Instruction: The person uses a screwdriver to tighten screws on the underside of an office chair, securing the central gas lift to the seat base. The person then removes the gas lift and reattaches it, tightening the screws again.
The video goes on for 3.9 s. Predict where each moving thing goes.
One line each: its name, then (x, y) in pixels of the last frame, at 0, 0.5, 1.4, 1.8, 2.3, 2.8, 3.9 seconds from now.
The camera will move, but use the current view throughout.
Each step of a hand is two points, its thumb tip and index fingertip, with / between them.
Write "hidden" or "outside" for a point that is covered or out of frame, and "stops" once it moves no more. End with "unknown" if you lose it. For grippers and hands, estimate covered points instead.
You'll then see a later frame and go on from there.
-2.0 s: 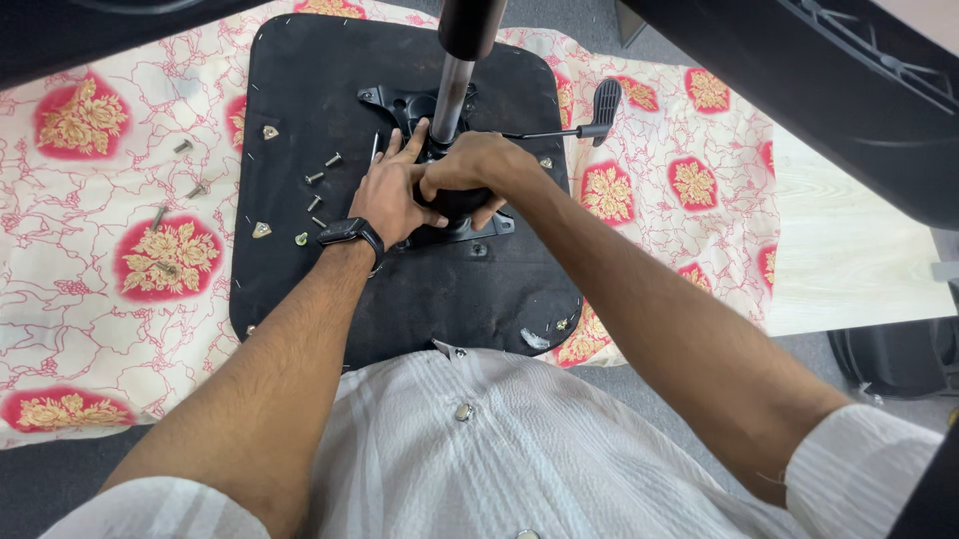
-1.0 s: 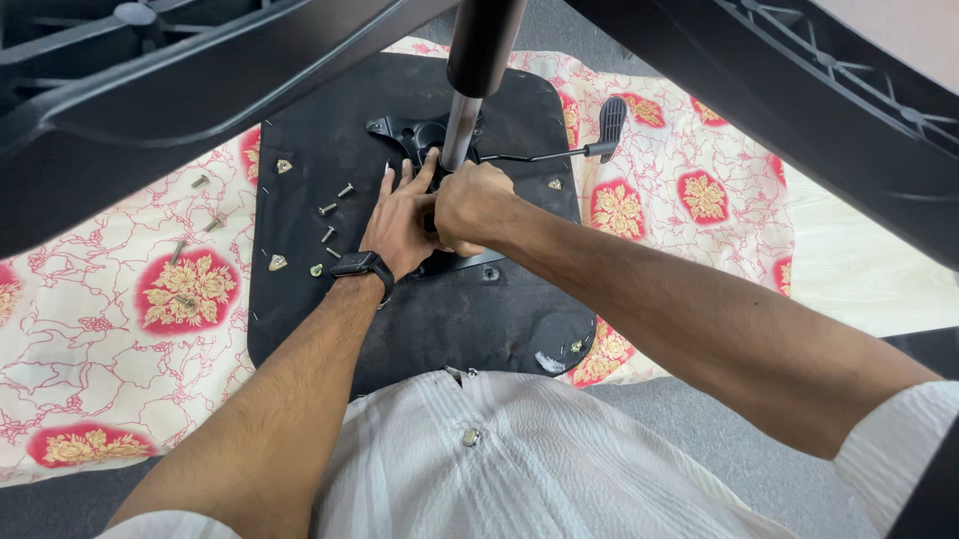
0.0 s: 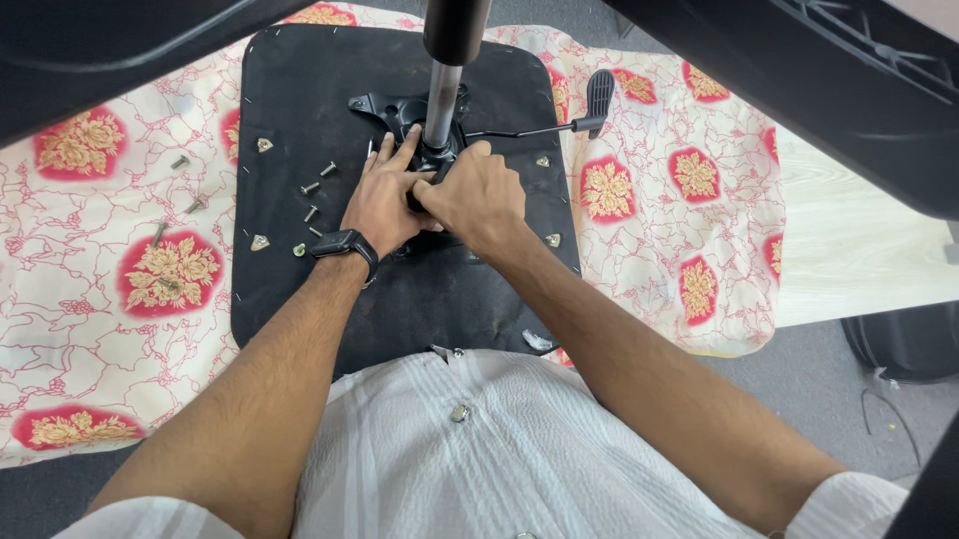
black round tension knob: (435, 192) (440, 188) (444, 184) (459, 183) (465, 187) (464, 182) (466, 197)
left hand: (440, 228)/(440, 186) (437, 221)/(424, 215) (439, 231)/(433, 200) (449, 229)/(434, 155) (478, 223)/(482, 185) (481, 207)/(481, 187) (478, 221)/(495, 189)
right hand: (421, 190)/(476, 177) (422, 190)/(461, 177) (426, 206)/(454, 163) (490, 223)/(512, 163) (455, 229)/(458, 192) (458, 214)/(455, 202) (458, 212)/(455, 206)

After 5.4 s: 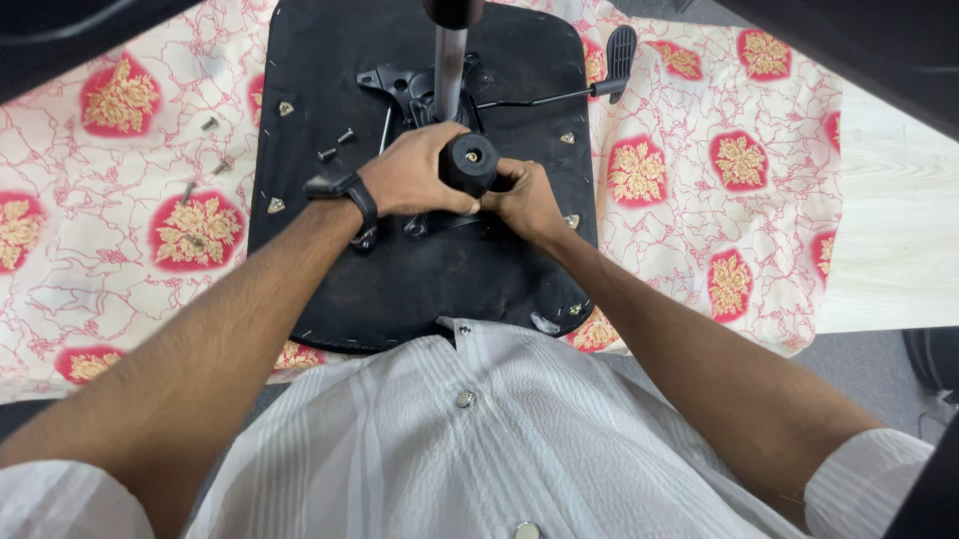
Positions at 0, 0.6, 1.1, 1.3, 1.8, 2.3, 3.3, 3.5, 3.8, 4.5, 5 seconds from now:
black round tension knob: (470, 159) (454, 163) (445, 159) (447, 160) (453, 167) (450, 167) (438, 164) (440, 165) (455, 160) stops
left hand: (473, 211)/(473, 148) (457, 186)/(444, 153) (458, 211)/(418, 109) (455, 217)/(420, 115) (454, 217)/(423, 115) (453, 213)/(418, 104) (447, 220)/(422, 94) (446, 221)/(420, 91) (446, 209)/(422, 86) (420, 184)/(423, 98) (435, 139)/(426, 89)
right hand: (471, 201)/(466, 180) (427, 166)/(479, 147) (430, 173)/(474, 153) (429, 178)/(475, 153) (445, 195)/(474, 143) (429, 157)/(469, 145) (428, 171)/(451, 155) (436, 188)/(450, 163) (439, 124)/(469, 90) outside outside

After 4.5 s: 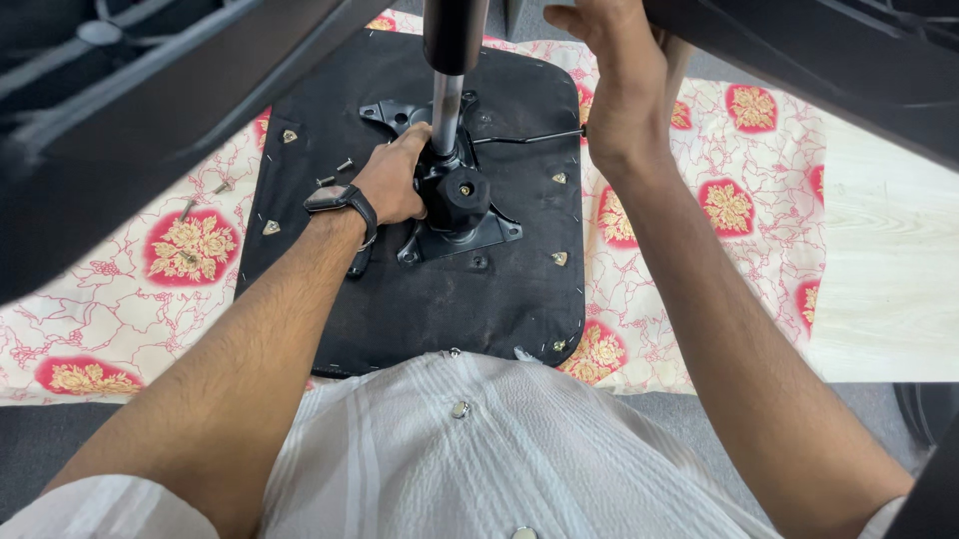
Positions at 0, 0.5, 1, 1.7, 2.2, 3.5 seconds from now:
gas lift cylinder with black star base: (451, 60) (453, 59) (448, 64) (454, 68) (461, 70) (466, 72)
left hand: (425, 213)/(431, 131) (442, 171)/(435, 122) (477, 85)/(464, 120) (488, 108)/(470, 123) (488, 86)/(476, 104) (491, 94)/(474, 107)
right hand: outside (561, 13)/outside outside (435, 192)/(485, 162) (412, 215)/(463, 178) (425, 205)/(464, 190)

